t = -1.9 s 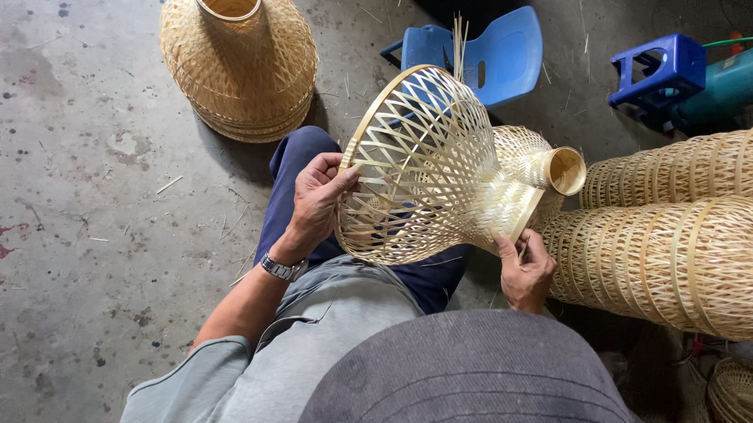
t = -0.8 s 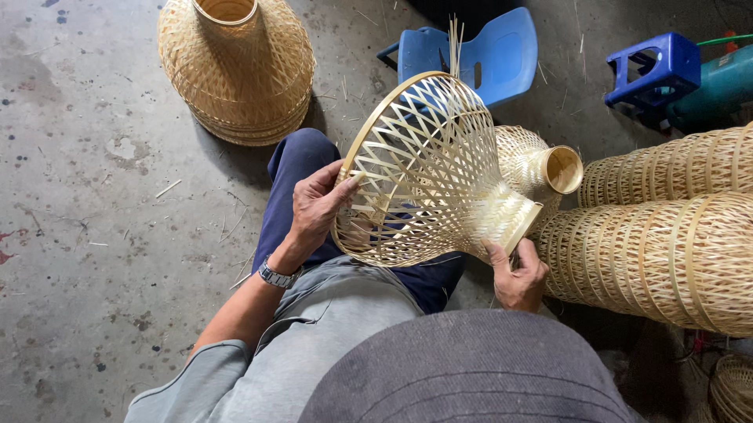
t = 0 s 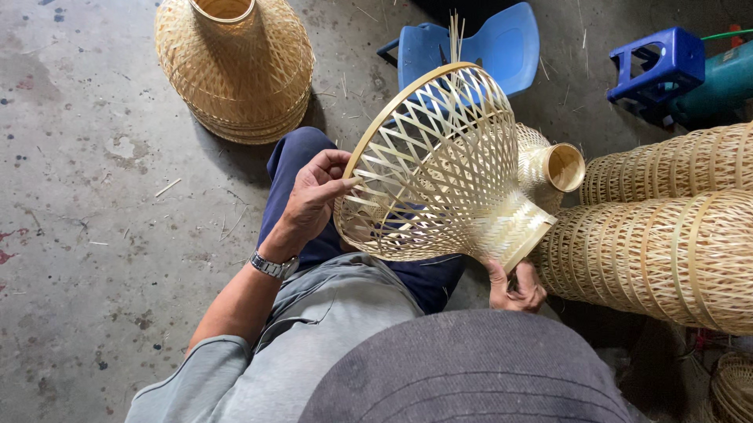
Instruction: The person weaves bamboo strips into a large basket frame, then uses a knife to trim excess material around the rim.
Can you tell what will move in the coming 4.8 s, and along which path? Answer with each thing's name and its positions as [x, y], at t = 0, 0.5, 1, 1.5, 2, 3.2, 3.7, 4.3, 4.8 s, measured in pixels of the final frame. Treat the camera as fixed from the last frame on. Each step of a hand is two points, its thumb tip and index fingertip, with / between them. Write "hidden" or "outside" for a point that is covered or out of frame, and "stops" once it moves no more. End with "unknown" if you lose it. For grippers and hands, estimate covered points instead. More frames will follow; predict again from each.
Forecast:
open-weave bamboo basket frame: [441, 173] [438, 172] [427, 175] [427, 173] [411, 174] [405, 171] stops
left hand: [350, 179]/[355, 161] [342, 176]/[348, 156] [334, 142]/[350, 146] [357, 142]/[361, 141] [345, 151]/[360, 143] [341, 174]/[361, 172] [342, 179]/[359, 174] [340, 180]/[353, 179] [346, 182]/[366, 178]
right hand: [489, 260]/[506, 258] [485, 256]/[500, 250] [477, 250]/[497, 259] [478, 242]/[493, 249] [477, 239]/[486, 244] [387, 225]/[398, 204] [383, 226]/[398, 205] [380, 232]/[392, 217] [395, 216]/[404, 199]

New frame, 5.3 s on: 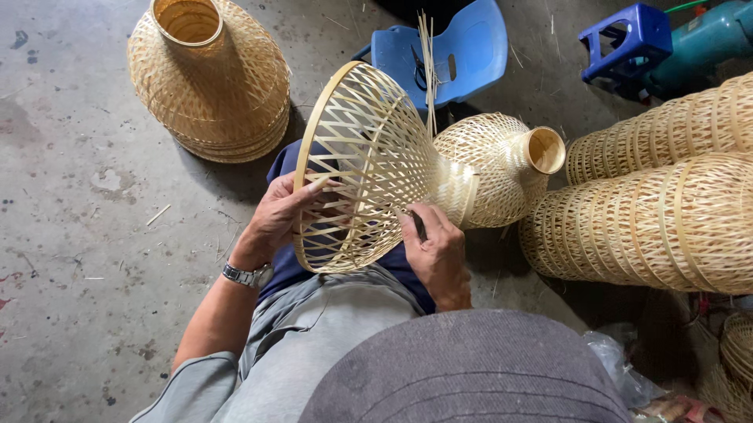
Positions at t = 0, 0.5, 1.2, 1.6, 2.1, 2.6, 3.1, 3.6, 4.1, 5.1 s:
open-weave bamboo basket frame: [376, 168] [372, 167] [368, 167] [368, 165] [372, 165] [369, 165] [396, 154] [392, 154] [388, 161] [385, 172]
knife with wooden handle: [419, 227] [481, 210] [465, 200] [464, 201] [466, 199] [463, 203] [484, 229] [474, 239] [473, 251] [475, 251]
left hand: [315, 185]/[334, 183] [312, 184]/[325, 183] [315, 175]/[318, 162] [317, 175]/[321, 153] [298, 160]/[312, 152] [300, 164]/[302, 144] [327, 182]/[306, 143] [331, 174]/[286, 140] [312, 157]/[314, 148] [317, 170]/[329, 158]
right hand: [402, 216]/[410, 207] [456, 192]/[485, 185] [439, 190]/[447, 185] [438, 189]/[448, 186] [439, 189]/[447, 185] [438, 197]/[446, 191] [460, 212]/[469, 211] [452, 222]/[465, 229] [453, 231]/[460, 236] [446, 237]/[453, 231]

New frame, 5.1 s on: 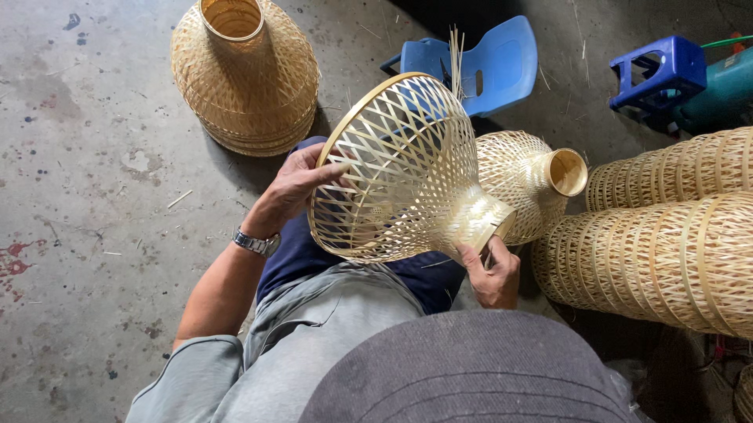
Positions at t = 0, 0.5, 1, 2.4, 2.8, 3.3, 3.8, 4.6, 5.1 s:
knife with wooden handle: [488, 260] [484, 261] [480, 260] [478, 273] [474, 275] [493, 265] [496, 258] [494, 254] [500, 249]
left hand: [342, 165]/[354, 156] [351, 168]/[341, 146] [343, 164]/[339, 128] [363, 167]/[329, 116] [373, 164]/[339, 108] [312, 146]/[355, 156] [332, 162]/[358, 161] [322, 171]/[358, 163] [314, 191]/[358, 174]
right hand: [461, 243]/[468, 238] [458, 246]/[465, 240] [456, 245]/[463, 244] [453, 256]/[468, 257] [450, 258]/[462, 257] [469, 251]/[479, 250] [473, 245]/[484, 250] [470, 241]/[480, 242] [472, 234]/[486, 243]

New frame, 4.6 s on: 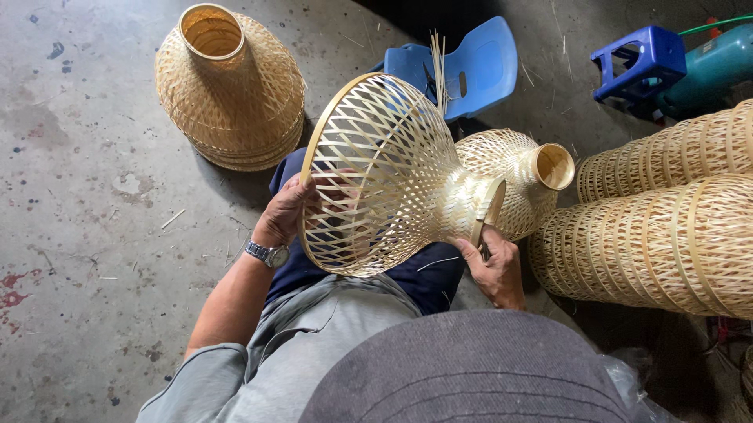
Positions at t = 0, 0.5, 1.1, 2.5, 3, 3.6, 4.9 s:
open-weave bamboo basket frame: [394, 179] [394, 163] [388, 176] [361, 167] [356, 167] [361, 167] [423, 156]
knife with wooden handle: [484, 250] [490, 245] [501, 203] [404, 232] [396, 232] [397, 225] [502, 227]
left hand: [308, 179]/[344, 169] [301, 199]/[345, 180] [315, 211]/[354, 193] [304, 197]/[358, 196] [306, 201]/[356, 200] [316, 207]/[360, 188] [332, 184]/[315, 163]
right hand: [460, 239]/[469, 239] [461, 232]/[476, 239] [475, 197]/[474, 202] [372, 232]/[384, 211] [369, 229]/[377, 212] [367, 224]/[375, 204] [474, 208]/[492, 228]

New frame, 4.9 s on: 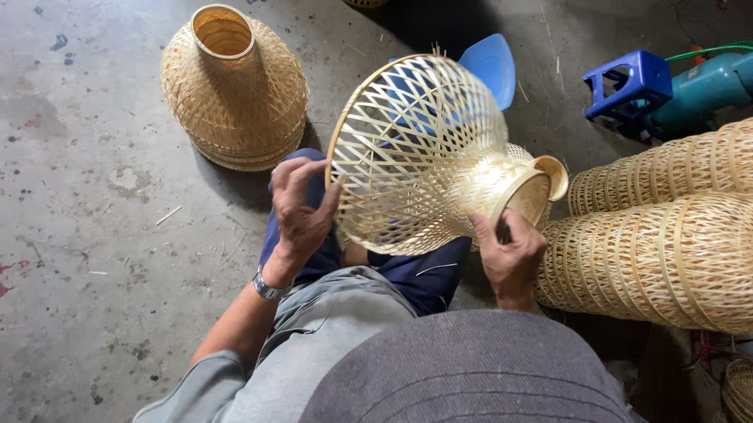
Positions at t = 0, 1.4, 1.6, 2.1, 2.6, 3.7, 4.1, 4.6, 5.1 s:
open-weave bamboo basket frame: [429, 160] [402, 173] [401, 175] [400, 173] [395, 178] [397, 181] [401, 165] [405, 168] [401, 174]
knife with wooden handle: [504, 233] [449, 257] [448, 257] [451, 254] [473, 248] [487, 251] [473, 250] [467, 254] [454, 263]
left hand: [340, 183]/[324, 162] [346, 178]/[347, 179] [346, 180]/[347, 178] [348, 179]/[346, 178] [299, 163]/[276, 137] [308, 185]/[353, 184] [323, 160]/[327, 156] [350, 187]/[325, 133] [343, 187]/[320, 127]
right hand: [477, 213]/[493, 234] [427, 239]/[443, 249] [428, 239]/[443, 248] [430, 237]/[444, 245] [450, 231]/[455, 240] [461, 238]/[467, 235] [449, 237]/[467, 255] [445, 237]/[460, 244] [432, 245]/[449, 254]

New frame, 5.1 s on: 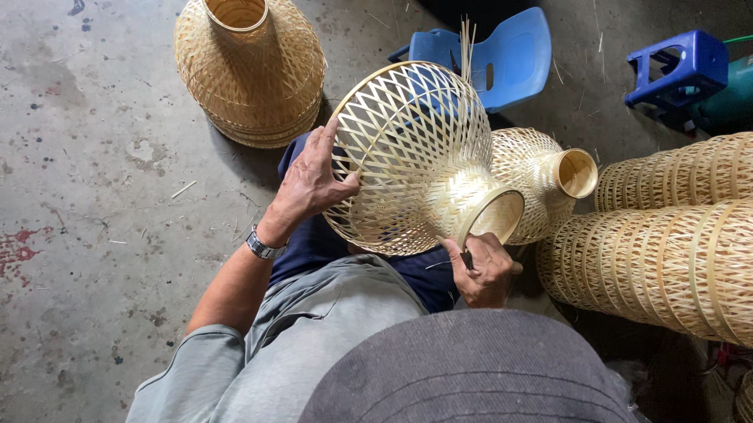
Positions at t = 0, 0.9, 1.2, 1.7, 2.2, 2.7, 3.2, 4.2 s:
open-weave bamboo basket frame: [418, 165] [412, 163] [412, 167] [409, 168] [404, 169] [414, 163] [419, 139] [432, 150]
knife with wooden handle: [468, 260] [465, 272] [464, 276] [461, 276] [468, 261] [473, 261] [476, 260] [539, 189]
left hand: [357, 176]/[335, 112] [357, 164]/[331, 96] [353, 172]/[335, 100] [352, 170]/[330, 105] [352, 177]/[325, 109] [354, 182]/[319, 113] [349, 196]/[299, 131] [339, 141]/[349, 119]
right hand: [446, 240]/[464, 250] [444, 250]/[462, 263] [444, 258]/[460, 262] [443, 261]/[458, 262] [447, 247]/[462, 251] [449, 245]/[458, 245] [455, 242]/[465, 251] [512, 174]/[512, 189]

